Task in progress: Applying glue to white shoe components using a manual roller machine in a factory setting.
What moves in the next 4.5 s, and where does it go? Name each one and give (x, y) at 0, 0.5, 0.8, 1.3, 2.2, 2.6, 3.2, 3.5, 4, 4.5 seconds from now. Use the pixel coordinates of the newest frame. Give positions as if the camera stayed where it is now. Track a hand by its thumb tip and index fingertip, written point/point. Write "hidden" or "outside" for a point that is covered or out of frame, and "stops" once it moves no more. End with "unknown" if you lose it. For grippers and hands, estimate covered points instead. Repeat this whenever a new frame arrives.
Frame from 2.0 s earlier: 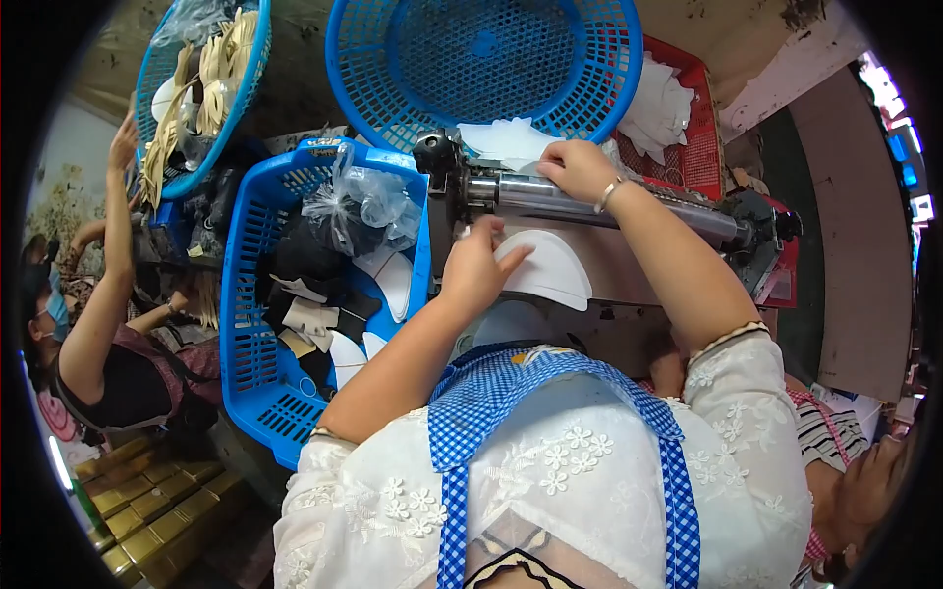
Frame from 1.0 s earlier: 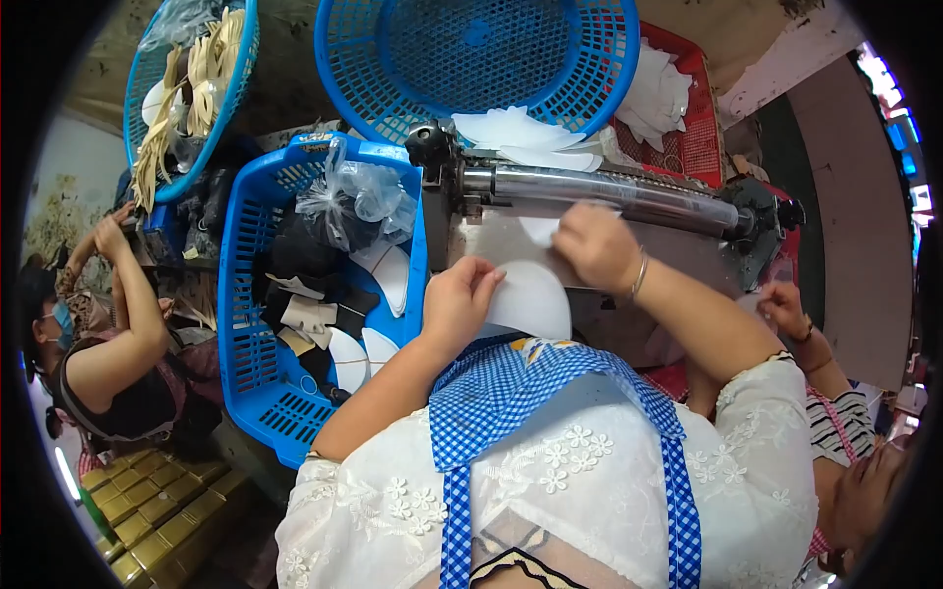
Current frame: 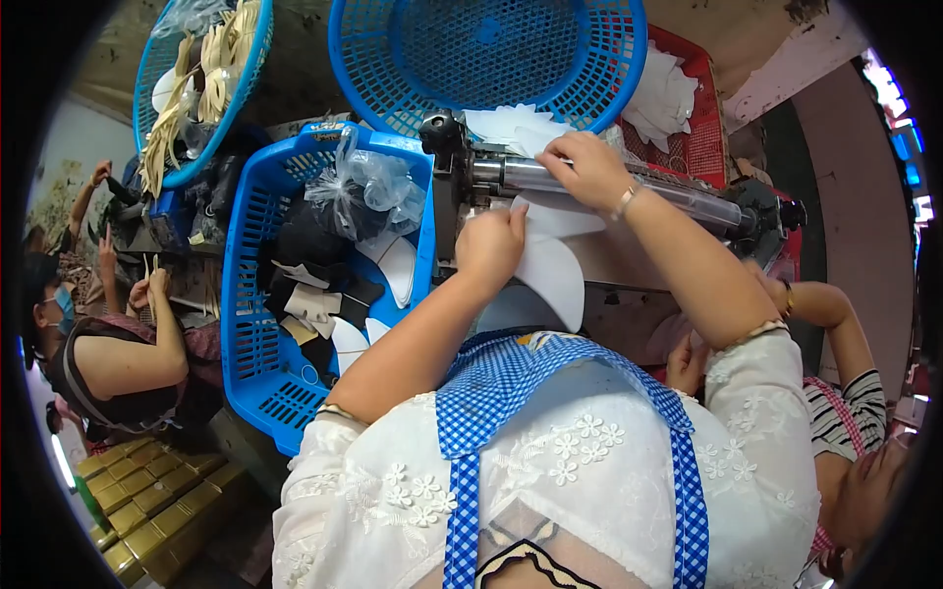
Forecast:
small stack of white shoe pieces: (550, 278) (526, 299) (545, 294) (526, 299) (540, 300) (570, 237) (552, 233) hidden hidden hidden
left hand: (527, 217)/(508, 228) (498, 276)/(494, 273) (525, 234)/(509, 251) (503, 277)/(490, 291) (512, 280)/(505, 295) (524, 224)/(516, 232) (521, 223)/(508, 220) (502, 272)/(492, 273) (514, 319)/(503, 312) (508, 294)/(499, 282)
right hand: (543, 164)/(555, 166) (563, 261)/(560, 253) (552, 183)/(559, 174) (556, 256)/(552, 246) (565, 238)/(567, 229) (543, 155)/(555, 159) (534, 156)/(541, 153) (553, 183)/(557, 181) (530, 254)/(533, 246) (533, 329)/(539, 321)

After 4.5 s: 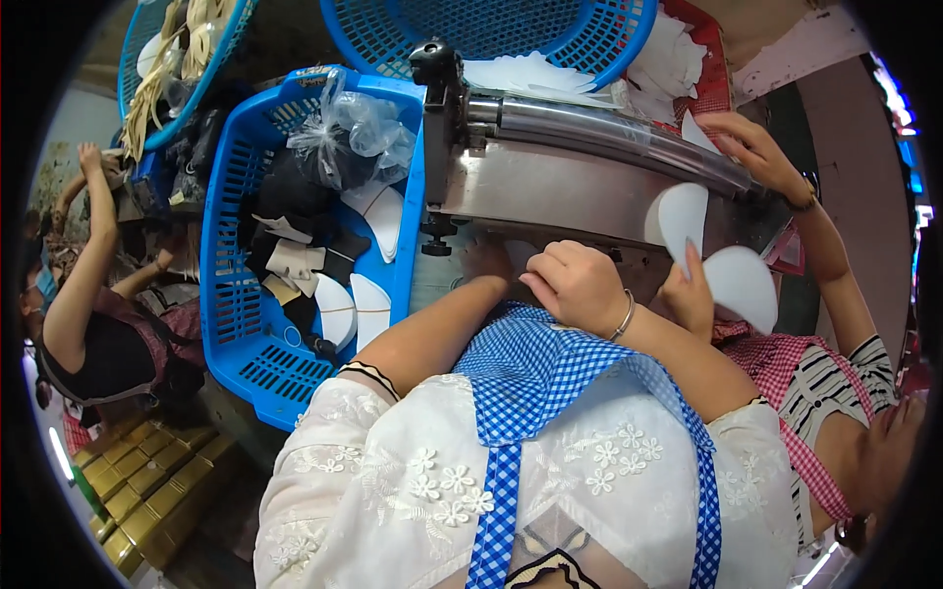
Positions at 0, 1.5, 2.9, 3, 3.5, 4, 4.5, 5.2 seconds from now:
thick stack of white shoe pieces: (517, 258) (523, 271) (536, 363) (553, 362) (584, 368) (534, 383) (475, 379) (455, 335)
black roller adjustment knob: (433, 63) (433, 63) outside outside outside hidden hidden (429, 59)
left hand: (500, 252)/(490, 239) (474, 256)/(474, 250) (502, 366)/(492, 349) (522, 368)/(509, 347) (544, 377)/(527, 357) (502, 387)/(493, 368) (439, 371)/(437, 359) (404, 329)/(404, 314)
right hand: (529, 282)/(536, 273) (555, 249)/(555, 247) outside outside outside (632, 277)/(633, 272) (536, 286)/(562, 267) (596, 234)/(589, 232)

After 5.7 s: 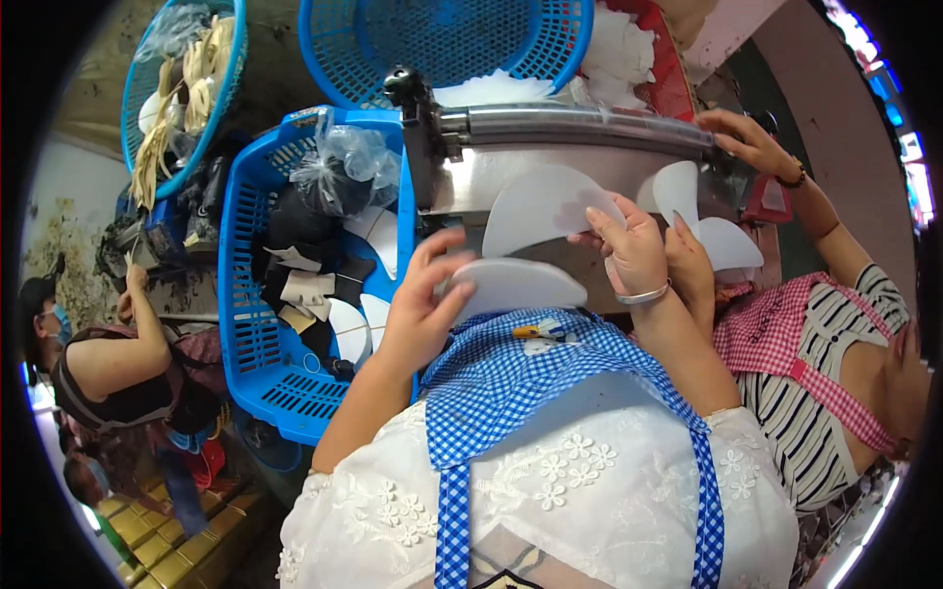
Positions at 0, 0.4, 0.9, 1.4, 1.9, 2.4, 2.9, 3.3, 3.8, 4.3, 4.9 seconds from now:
thick stack of white shoe pieces: (516, 287) (538, 212) (536, 244) (529, 228) (527, 229) (547, 242) (529, 229) (513, 251) (518, 253) (485, 280) (522, 246)
left hand: (475, 288)/(478, 273) (511, 202)/(505, 201) (501, 245)/(499, 238) (488, 204)/(486, 203) (480, 205)/(486, 216) (514, 208)/(515, 229) (491, 195)/(477, 218) (474, 220)/(465, 243) (480, 225)/(469, 248) (443, 263)/(444, 283) (484, 218)/(478, 239)
right hand: (592, 209)/(578, 196) (561, 192)/(560, 169) (560, 213)/(562, 216) (559, 193)/(561, 201) (556, 182)/(556, 194) (566, 167)/(581, 166) (534, 100)/(539, 99) (540, 157)/(542, 152) (532, 91)/(543, 84) (391, 108)/(426, 90) (424, 104)/(405, 90)

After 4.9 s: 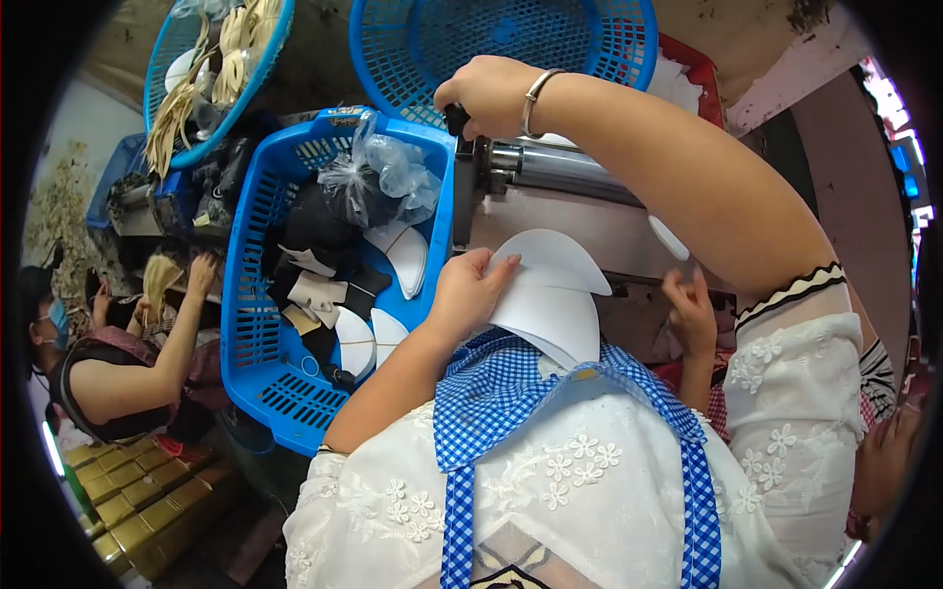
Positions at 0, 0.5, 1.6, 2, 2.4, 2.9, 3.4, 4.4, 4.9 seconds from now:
thick stack of white shoe pieces: (548, 294) (592, 243) (593, 246) (544, 291) (559, 284) (587, 270) (529, 302) (582, 269) (543, 294)
left hand: (516, 261)/(504, 279) (553, 191)/(537, 213) (566, 199)/(546, 223) (509, 261)/(502, 268) (526, 251)/(517, 263) (556, 210)/(532, 231) (499, 279)/(494, 269) (550, 240)/(540, 236) (501, 255)/(496, 270)
right hand: (476, 134)/(459, 114) (572, 151)/(585, 158) (582, 148)/(592, 154) (582, 223)/(585, 214) (590, 231)/(567, 251) (600, 156)/(604, 149) (596, 261)/(599, 255) (599, 156)/(603, 156) (599, 215)/(601, 202)

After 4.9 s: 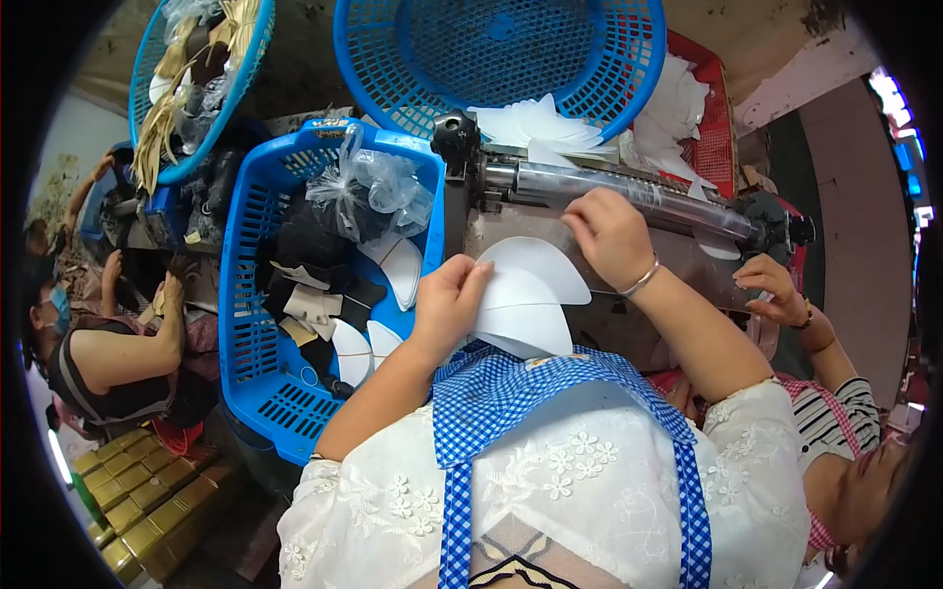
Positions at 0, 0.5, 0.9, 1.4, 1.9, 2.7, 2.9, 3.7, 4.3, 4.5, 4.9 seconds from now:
thick stack of white shoe pieces: (526, 297) (558, 308) (568, 277) (542, 290) (531, 294) (541, 281) (509, 318) (569, 254) hidden hidden hidden
left hand: (487, 264)/(483, 277) (538, 249)/(528, 266) (531, 244)/(521, 242) (514, 249)/(501, 263) (507, 279)/(498, 277) (516, 269)/(506, 262) (471, 302)/(471, 303) (546, 263)/(528, 247) (531, 296)/(537, 278) (481, 334)/(480, 324) (334, 356)/(332, 357)
right hand: (574, 225)/(575, 214) (587, 216)/(598, 208) (585, 168)/(591, 167) (589, 211)/(595, 203) (585, 242)/(583, 236) (581, 174)/(587, 174) (589, 287)/(587, 275) (567, 160)/(581, 175) (595, 148)/(604, 146) (578, 312)/(578, 306) (569, 214)/(564, 188)

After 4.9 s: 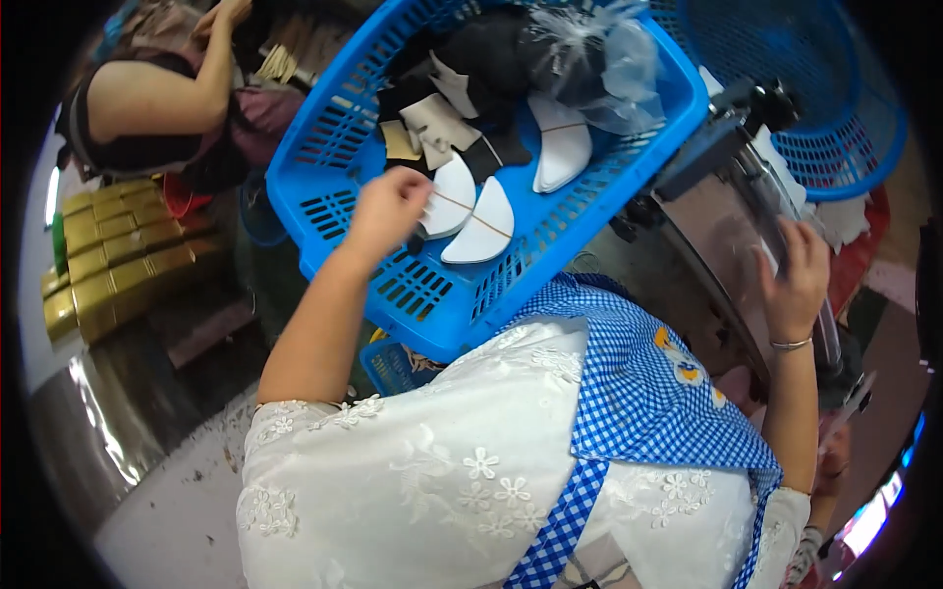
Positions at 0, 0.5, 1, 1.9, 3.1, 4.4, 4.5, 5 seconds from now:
banded bundle of white shoe pieces: (449, 196) (442, 186) (555, 302) (606, 328) (627, 271) (665, 291) (687, 270) (696, 272)
left hand: (434, 196)/(428, 195) (452, 215)/(424, 180) (563, 292)/(576, 279) (567, 296)/(587, 310) (620, 265)/(617, 245) (656, 274)/(656, 257) (681, 248)/(675, 234) (707, 224)/(696, 226)
right hand: (776, 239)/(791, 216) (765, 189)/(783, 156) (594, 329)/(603, 259) (660, 356)/(663, 309) (637, 288)/(655, 278) (706, 297)/(706, 291) (730, 282)/(725, 283) (754, 266)/(742, 268)

